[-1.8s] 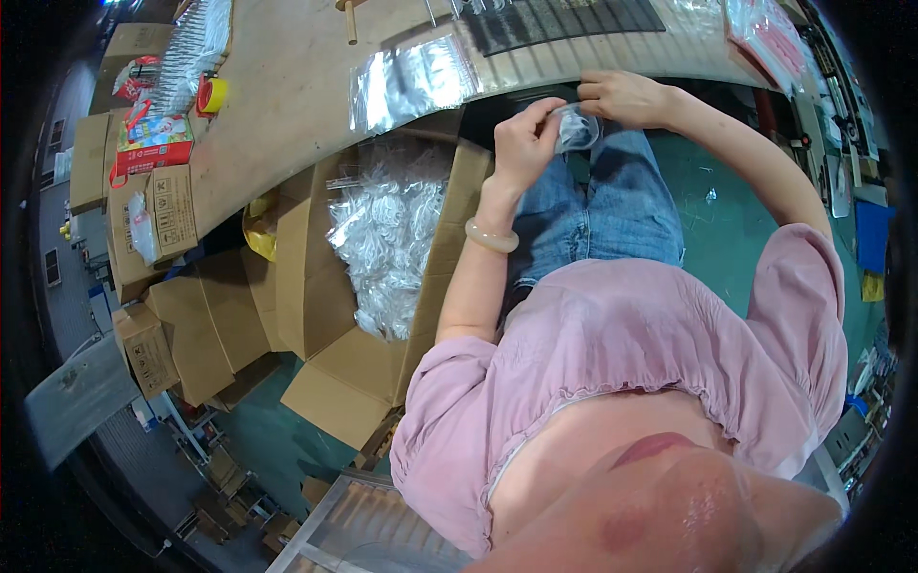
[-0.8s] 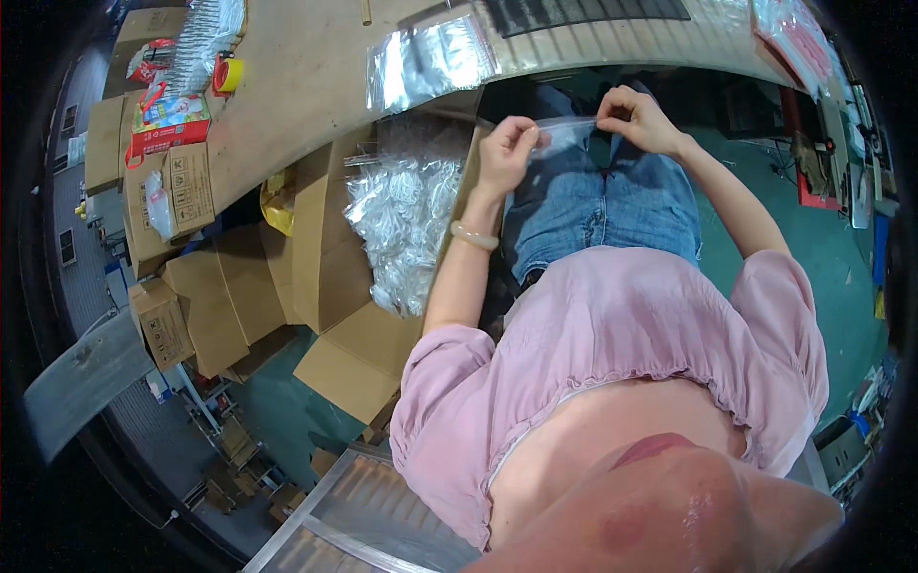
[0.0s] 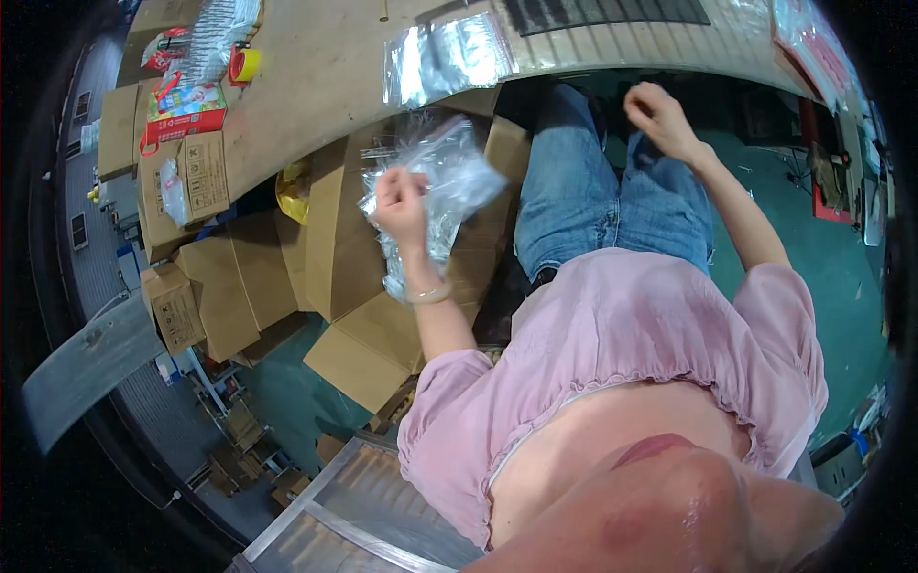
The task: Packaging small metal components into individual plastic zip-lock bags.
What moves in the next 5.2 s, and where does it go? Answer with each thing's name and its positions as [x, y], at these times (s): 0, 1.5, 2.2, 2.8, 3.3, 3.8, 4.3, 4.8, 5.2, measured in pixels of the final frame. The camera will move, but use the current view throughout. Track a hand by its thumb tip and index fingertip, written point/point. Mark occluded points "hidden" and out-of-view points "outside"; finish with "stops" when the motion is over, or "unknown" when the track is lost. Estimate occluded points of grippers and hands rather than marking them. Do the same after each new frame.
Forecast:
clear zip-lock bag: hidden [617, 101] [579, 91] [507, 140] [547, 111] [594, 122] [602, 119] [612, 113] [609, 127]
bundle of small white components: hidden outside outside outside [585, 81] [601, 107] [607, 111] [611, 117] [608, 131]
left hand: [407, 169]/[406, 166] [622, 105]/[617, 102] [551, 82]/[549, 85] [483, 144]/[481, 141] [528, 110]/[527, 106] [572, 106]/[573, 102] unknown
right hand: [629, 109]/[632, 107] [619, 93]/[627, 104] [611, 89]/[607, 60] outside [577, 97]/[572, 74] [616, 135]/[588, 113] [621, 128]/[593, 99] [626, 106]/[614, 95] [640, 117]/[633, 106]

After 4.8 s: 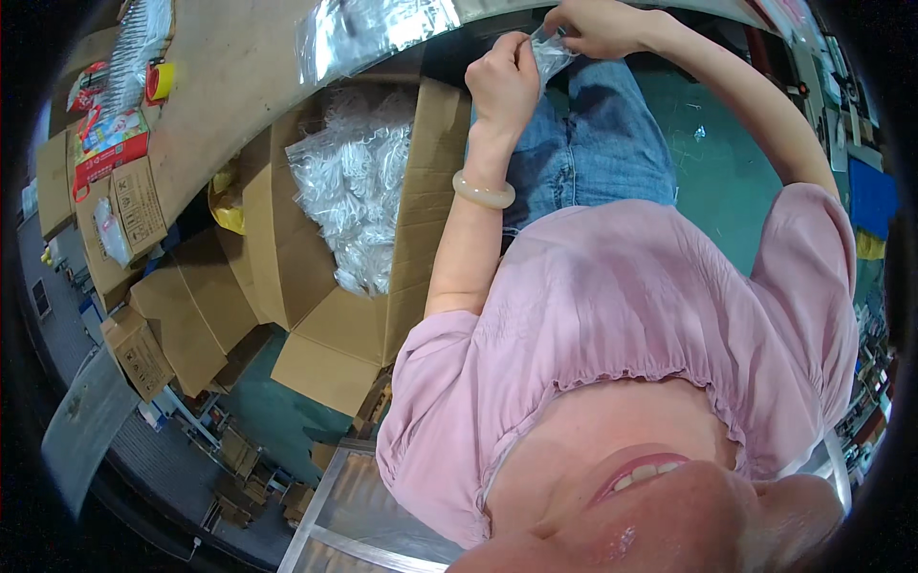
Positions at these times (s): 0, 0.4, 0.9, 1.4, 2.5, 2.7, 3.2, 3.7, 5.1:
clear zip-lock bag: [551, 56] [550, 71] [524, 55] [522, 103] hidden hidden hidden hidden hidden
bundle of small white components: [551, 59] [550, 73] [523, 64] [524, 106] hidden hidden hidden hidden hidden
clear zip-lock bag: hidden hidden hidden hidden [386, 24] [459, 24] [546, 48] [556, 47] [477, 59]
left hand: [524, 43]/[524, 40] [534, 73]/[534, 57] [482, 58]/[479, 52] [490, 95]/[494, 93] [465, 30]/[459, 15] [512, 50]/[519, 41] [559, 52]/[552, 46] [550, 29]/[559, 31] [438, 68]/[435, 62]
right hand: [566, 47]/[551, 39] [583, 56]/[574, 45] [572, 33]/[563, 21] [553, 82]/[553, 76] [546, 58]/[547, 65] [539, 25]/[534, 38] [555, 32]/[561, 42] [566, 13]/[563, 8] [499, 66]/[469, 51]

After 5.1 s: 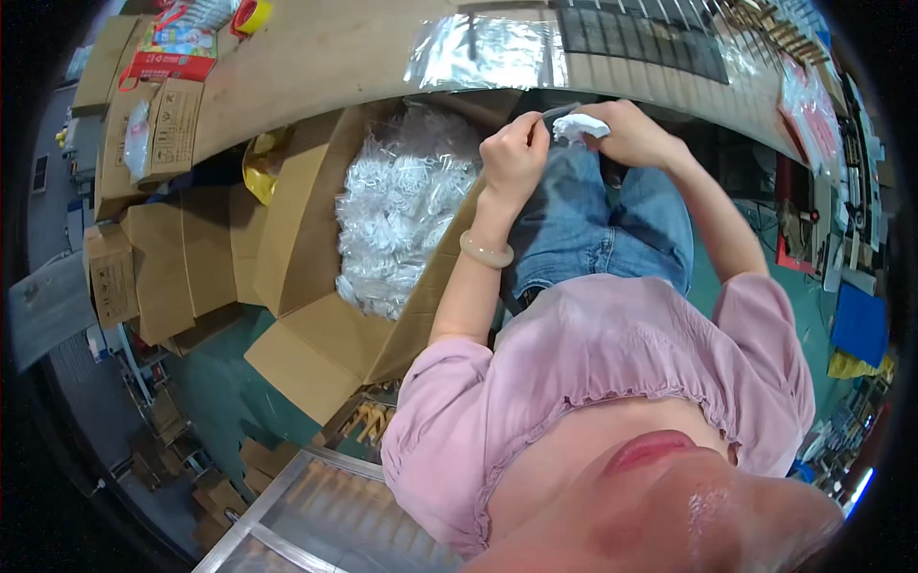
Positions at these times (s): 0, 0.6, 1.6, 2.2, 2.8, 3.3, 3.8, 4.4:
clear zip-lock bag: [559, 126] [576, 124] [406, 32] stops
bundle of small white components: [579, 127] [577, 130] [385, 36] stops
wooden rack with metal pins: [645, 11] [645, 11] outside hidden hidden hidden hidden hidden
left hand: [541, 123]/[539, 117] [555, 110]/[557, 110] [484, 19]/outside [721, 226]/[726, 229] [720, 227]/[724, 224] outside outside outside
right hand: [588, 141]/[567, 119] [601, 121]/[579, 97] outside unknown

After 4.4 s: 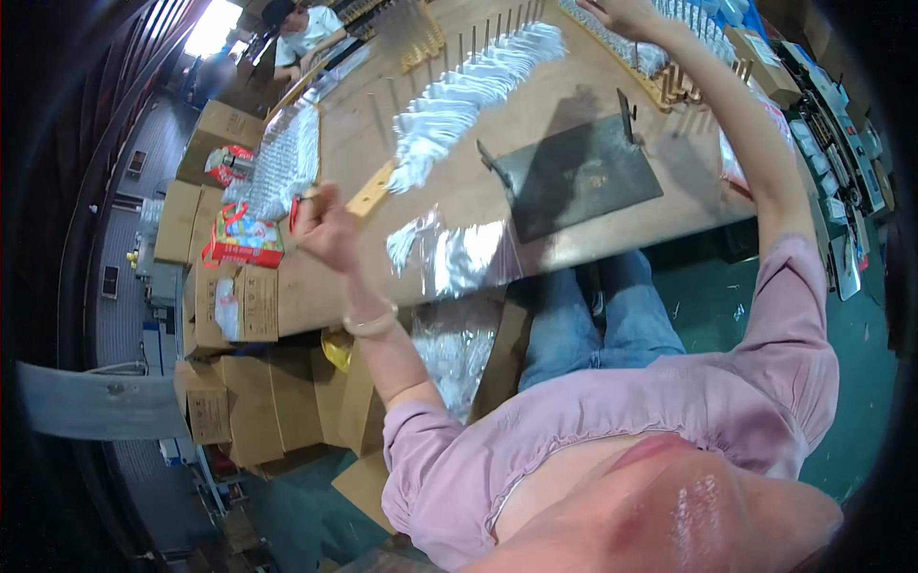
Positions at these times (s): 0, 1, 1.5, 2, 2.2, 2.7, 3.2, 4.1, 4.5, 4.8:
clear zip-lock bag: [415, 241] [415, 241] [415, 241] [415, 241] [415, 241] [419, 231] [361, 238] [600, 294] stops
bundle of small white components: [402, 246] [402, 246] [402, 246] [402, 246] [402, 246] [407, 238] [372, 239] hidden hidden hidden
bundle of small white components: hidden hidden [689, 147] [652, 104] [652, 105] [667, 122] [653, 121] [634, 267] [606, 284] [597, 288]
wooden pin rack loaded with white components: [456, 109] [601, 200] [586, 195] [549, 161] [552, 162] [506, 215] stops
left hand: [320, 186]/[332, 191] [493, 206]/[498, 226] [505, 223]/[517, 219] [460, 190]/[477, 191] [468, 190]/[480, 191] [468, 232]/[467, 227] [346, 230]/[342, 230] [585, 304]/[594, 302] [586, 312]/[595, 309] [584, 313]/[594, 308]
right hand: outside [704, 154]/[716, 158] [698, 164]/[704, 166] [665, 122]/[673, 122] [663, 122]/[672, 122] [691, 158]/[699, 139] [648, 119]/[660, 98] [636, 270]/[627, 255] [620, 287]/[617, 279] [623, 279]/[610, 270]

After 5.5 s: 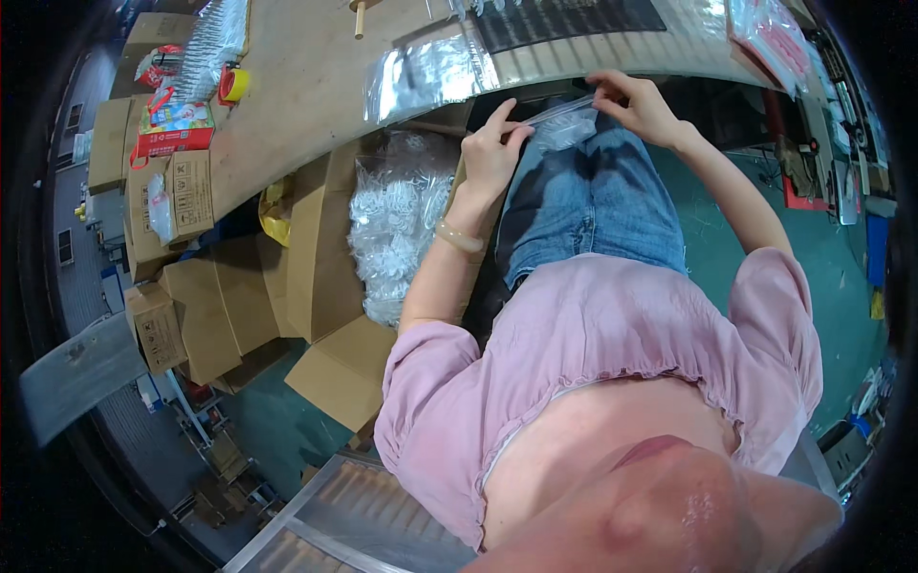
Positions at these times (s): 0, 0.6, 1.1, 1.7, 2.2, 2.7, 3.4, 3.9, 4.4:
clear zip-lock bag: [564, 123] [553, 141] [542, 150] hidden hidden hidden hidden hidden hidden
bundle of small white components: [565, 132] [549, 148] [545, 160] hidden hidden hidden hidden hidden hidden
clear zip-lock bag: hidden hidden hidden [427, 75] [547, 80] [602, 102] [619, 94] [599, 110] [601, 111]
left hand: [530, 127]/[523, 114] [526, 132]/[526, 127] [526, 145]/[528, 143] [496, 111]/[483, 75] [563, 115]/[578, 107] [615, 113]/[602, 103] [604, 87]/[602, 90] [582, 106]/[579, 106] [581, 110]/[579, 108]
right hand: [599, 105]/[593, 99] [598, 133]/[597, 128] [560, 143]/[561, 137] [571, 120]/[573, 118] [597, 96]/[593, 103] [605, 93]/[611, 106] [633, 94]/[636, 75] outside outside

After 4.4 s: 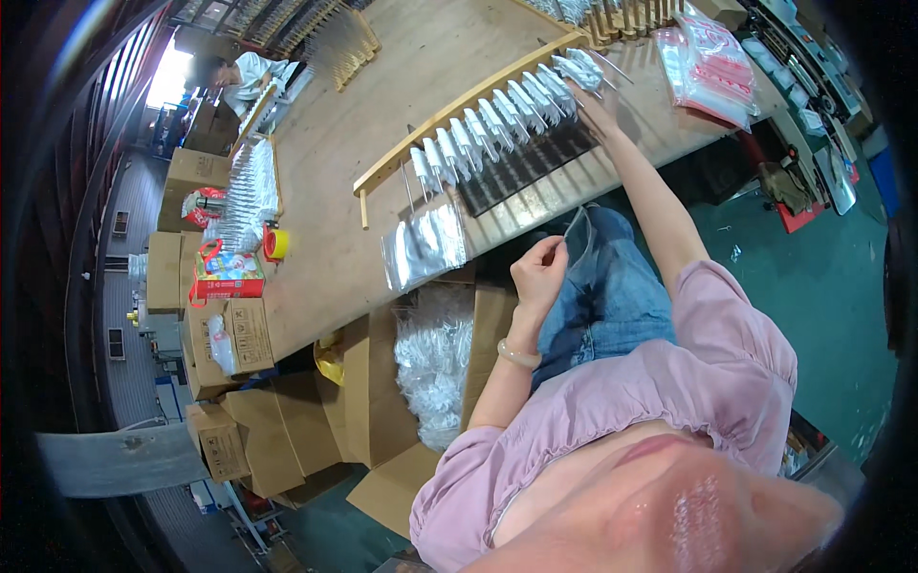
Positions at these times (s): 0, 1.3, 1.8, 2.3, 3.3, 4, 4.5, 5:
clear zip-lock bag: [578, 239] [592, 241] [601, 238] [591, 251] [553, 278] [502, 303] hidden hidden
bundle of small white components: [578, 69] [605, 226] [602, 237] [592, 253] [553, 283] [503, 313] hidden hidden
clear zip-lock bag: hidden hidden hidden hidden hidden hidden [435, 238] [529, 219]
left hand: [560, 244]/[559, 242] [574, 228]/[574, 224] [580, 230]/[580, 225] [576, 270]/[576, 261] [531, 277]/[532, 275] [467, 307]/[469, 304] [495, 252]/[480, 227] [563, 250]/[564, 234]
right hand: [562, 82]/[575, 63] [617, 232]/[597, 216] [620, 235]/[601, 222] [624, 235]/[611, 232] [579, 258]/[578, 252] [567, 261]/[566, 255] [562, 257]/[562, 255] [575, 225]/[576, 232]

